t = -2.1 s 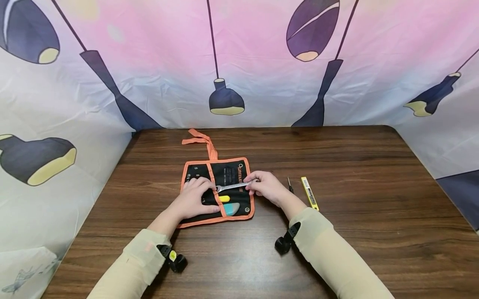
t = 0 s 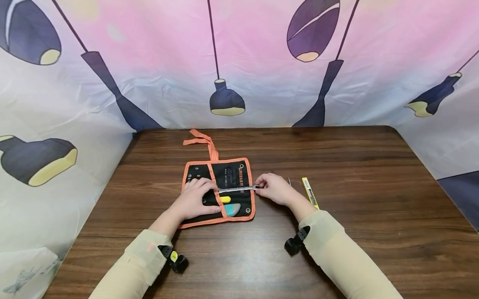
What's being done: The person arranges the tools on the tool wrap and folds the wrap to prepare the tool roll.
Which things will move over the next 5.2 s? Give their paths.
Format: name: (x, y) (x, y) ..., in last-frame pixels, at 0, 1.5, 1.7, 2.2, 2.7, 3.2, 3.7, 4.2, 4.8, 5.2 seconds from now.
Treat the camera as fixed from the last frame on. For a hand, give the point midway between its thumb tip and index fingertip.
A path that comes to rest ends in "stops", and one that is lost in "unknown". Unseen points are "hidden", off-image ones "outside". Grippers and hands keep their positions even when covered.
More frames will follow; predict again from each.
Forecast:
silver wrench: (238, 189) (236, 188) (234, 188) (233, 188) (232, 189) (231, 189) (228, 189) (227, 189) stops
right hand: (250, 189) (247, 188) (246, 187) (244, 188) (243, 188) (239, 189) (235, 189) (232, 189) (228, 189) (225, 189)

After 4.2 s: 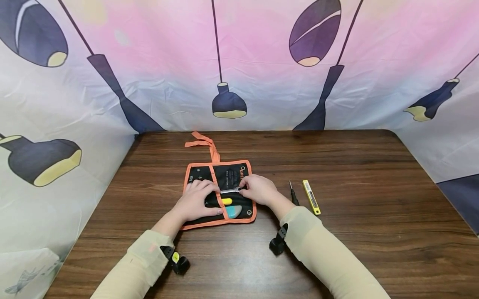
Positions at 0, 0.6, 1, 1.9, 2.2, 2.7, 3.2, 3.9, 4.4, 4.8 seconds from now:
right hand: (234, 190) (230, 191) (226, 191) (222, 192) (222, 192) (224, 193) (224, 194) (224, 194) (226, 192) (240, 185)

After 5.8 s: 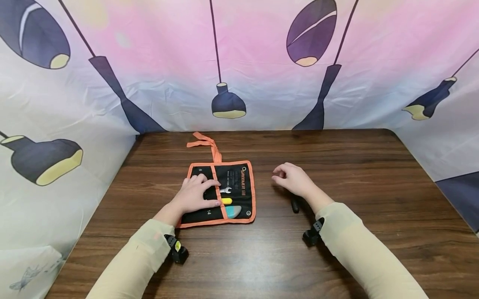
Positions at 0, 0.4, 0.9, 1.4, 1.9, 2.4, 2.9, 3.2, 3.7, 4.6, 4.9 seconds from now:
slim yellow blade case: (307, 195) (307, 195) (307, 195) (307, 195) (307, 195) (306, 194) (306, 191) (306, 188) (307, 188) (304, 183) (297, 180)
right hand: (267, 176) (279, 176) (290, 177) (298, 180) (304, 186) (303, 192) (305, 192) (305, 191) (305, 193) (304, 186) (300, 183)

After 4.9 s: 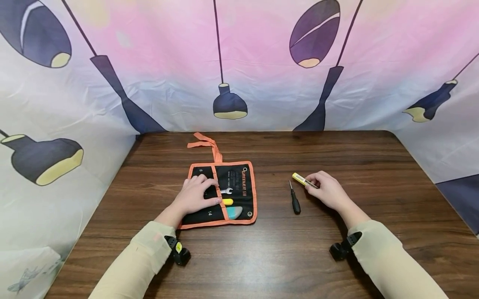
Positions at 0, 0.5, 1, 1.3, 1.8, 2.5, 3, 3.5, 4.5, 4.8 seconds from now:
slim yellow blade case: (305, 182) (294, 179) (283, 178) (275, 178) (264, 178) (253, 180) (248, 183) (244, 183) (231, 185) (230, 185)
right hand: (301, 184) (290, 182) (278, 181) (271, 181) (259, 180) (250, 182) (244, 185) (240, 184) (227, 185) (226, 185)

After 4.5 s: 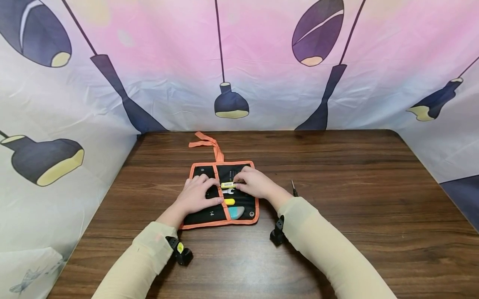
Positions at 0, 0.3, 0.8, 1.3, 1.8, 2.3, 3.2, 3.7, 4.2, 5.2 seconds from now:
right hand: (228, 185) (227, 185) (228, 184) (226, 185) (227, 185) (234, 184) stops

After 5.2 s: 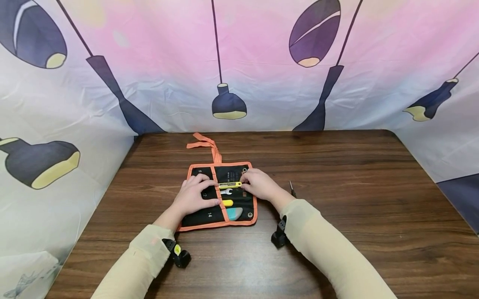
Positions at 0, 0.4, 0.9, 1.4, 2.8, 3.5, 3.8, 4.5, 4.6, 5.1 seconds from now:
right hand: (235, 185) (231, 186) (227, 186) (223, 187) (216, 187) (215, 187) (216, 188) (225, 193) stops

